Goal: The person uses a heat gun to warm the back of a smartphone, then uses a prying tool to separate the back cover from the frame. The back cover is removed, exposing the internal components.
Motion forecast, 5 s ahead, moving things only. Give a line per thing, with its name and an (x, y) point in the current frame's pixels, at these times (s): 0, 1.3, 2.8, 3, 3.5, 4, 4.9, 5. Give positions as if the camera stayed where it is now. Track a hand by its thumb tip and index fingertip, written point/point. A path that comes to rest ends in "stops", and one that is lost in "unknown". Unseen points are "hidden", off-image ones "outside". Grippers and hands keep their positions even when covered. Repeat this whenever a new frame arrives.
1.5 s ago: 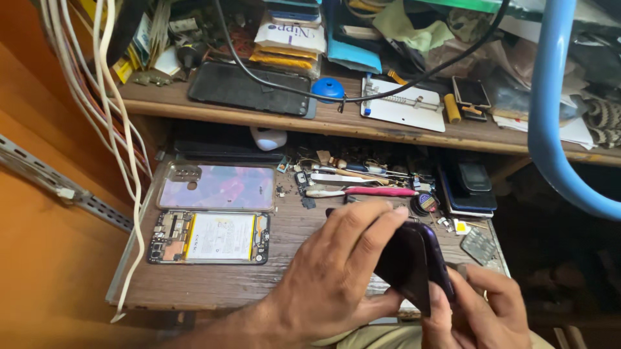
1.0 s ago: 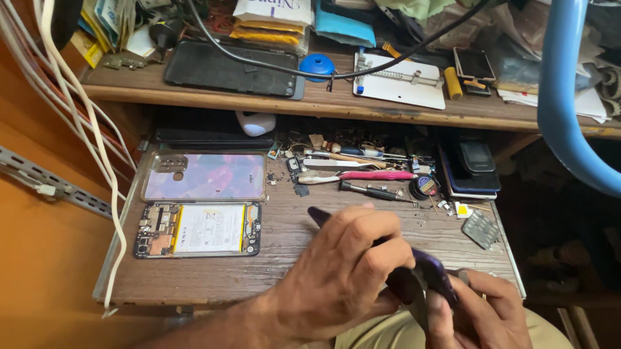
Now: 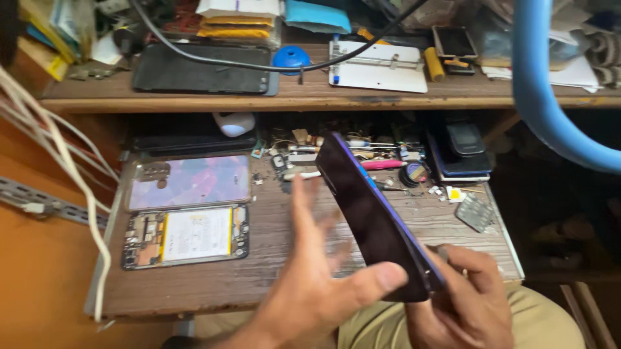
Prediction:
purple smartphone body: (380, 208) (343, 230) (381, 172) (358, 222) (341, 231) (336, 237) (340, 241) (339, 241)
black phone back cover: (371, 221) (334, 236) (361, 200) (358, 235) (333, 244) (327, 250) stops
thin metal prying blade: (441, 253) (388, 274) hidden (431, 248) (417, 249) (400, 252) (399, 262) (401, 262)
left hand: (387, 269)/(297, 167) (357, 270)/(294, 168) (355, 241)/(328, 143) (328, 239)/(375, 192) (337, 263)/(367, 230) (334, 270)/(362, 243) (343, 276)/(368, 244) (340, 272)/(368, 243)
right hand: (409, 273)/(429, 249) (362, 290)/(376, 267) (389, 278)/(386, 242) (420, 261)/(423, 228) (431, 252)/(431, 234) (412, 261)/(407, 237) (420, 274)/(395, 255) (428, 278)/(396, 255)

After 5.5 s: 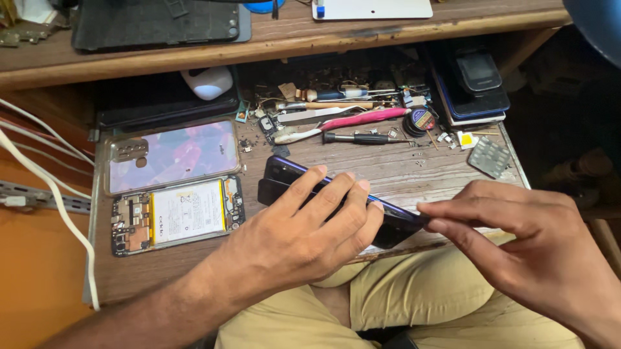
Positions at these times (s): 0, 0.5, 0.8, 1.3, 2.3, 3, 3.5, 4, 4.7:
thin metal prying blade: (424, 219) (423, 223) (423, 225) (422, 228) hidden (416, 236) (407, 239) (409, 231) (404, 240)
left hand: (350, 233)/(374, 203) (350, 234)/(375, 203) (355, 236)/(373, 204) (355, 234)/(372, 204) (352, 233)/(371, 207) (356, 232)/(368, 209) (357, 234)/(366, 211) (355, 230)/(367, 208) (354, 234)/(362, 213)
right hand: (440, 231)/(423, 205) (442, 249)/(421, 214) (443, 249)/(428, 217) (434, 241)/(422, 215) (425, 244)/(421, 229) (420, 249)/(428, 238) (421, 251)/(422, 239) (415, 249)/(421, 241) (410, 255)/(417, 256)

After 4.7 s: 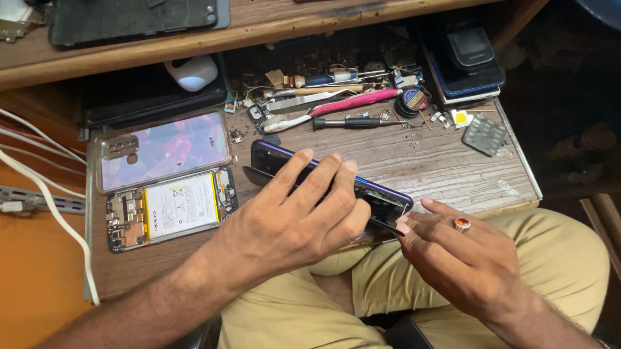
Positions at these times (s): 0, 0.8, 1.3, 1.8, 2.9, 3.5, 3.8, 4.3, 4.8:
purple smartphone body: (331, 186) (334, 186) (331, 189) (329, 189) (329, 193) (330, 196) (328, 187) (385, 92) (414, 113)
black phone back cover: (325, 203) (327, 203) (323, 205) (322, 210) (321, 214) (320, 218) (321, 209) (355, 149) (365, 160)
thin metal prying blade: (401, 223) (424, 229) (396, 230) (392, 231) (389, 246) (383, 247) (390, 239) (431, 150) hidden
left hand: (348, 219)/(354, 197) (349, 214)/(354, 199) (346, 215)/(349, 203) (341, 218)/(343, 208) (341, 222)/(339, 214) (345, 221)/(334, 217) (329, 213)/(331, 200) (376, 194)/(313, 118) (385, 218)/(330, 120)
right hand: (407, 238)/(414, 238) (433, 235)/(431, 214) (402, 241)/(414, 239) (403, 242)/(407, 233) (398, 258)/(409, 256) (391, 262)/(394, 257) (401, 249)/(407, 244) (445, 153)/(457, 138) (414, 105)/(411, 90)

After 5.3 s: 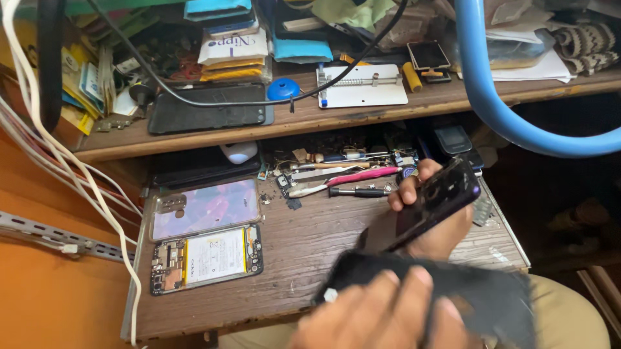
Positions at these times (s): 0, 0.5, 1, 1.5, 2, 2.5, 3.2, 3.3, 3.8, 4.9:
purple smartphone body: (422, 208) (435, 235) (399, 260) (347, 262) (342, 271) (354, 263) (347, 267) (347, 266) (349, 276) (349, 268)
black phone back cover: (432, 296) (202, 218) (196, 225) stops
black precision screwdriver: (367, 192) (367, 192) (367, 192) (367, 192) (367, 192) (360, 194) (480, 219) (478, 215) (477, 234) (437, 237)
left hand: (470, 300)/(462, 284) (208, 246)/(219, 203) (339, 293)/(313, 224) (305, 287)/(312, 253) (304, 264)/(318, 246) (339, 291)/(334, 235) (352, 312)/(340, 236) (357, 311)/(343, 237) (359, 315)/(346, 250) (356, 306)/(347, 241)
right hand: (467, 170)/(438, 168) (444, 185)/(438, 186) (394, 189)/(385, 194) (416, 213)/(421, 201) (418, 205)/(423, 193) (374, 200)/(362, 186) (462, 233)/(480, 224) (459, 233)/(490, 217) (453, 232)/(466, 210) (428, 245)/(423, 203)

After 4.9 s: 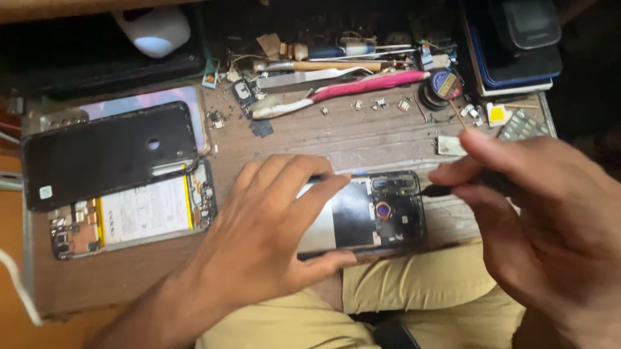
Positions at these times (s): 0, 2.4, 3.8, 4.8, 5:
purple smartphone body: (340, 216) (348, 197) (327, 206) (328, 200) (328, 200)
black precision screwdriver: (480, 186) hidden (485, 219) (431, 227) (417, 231)
left hand: (346, 263)/(339, 181) (326, 234)/(346, 199) (326, 258)/(344, 213) (380, 231)/(387, 172) (385, 221)/(399, 197)
right hand: (458, 193)/(473, 134) (432, 184)/(448, 136) (455, 196)/(521, 143) (397, 231)/(420, 184) (442, 269)/(513, 197)

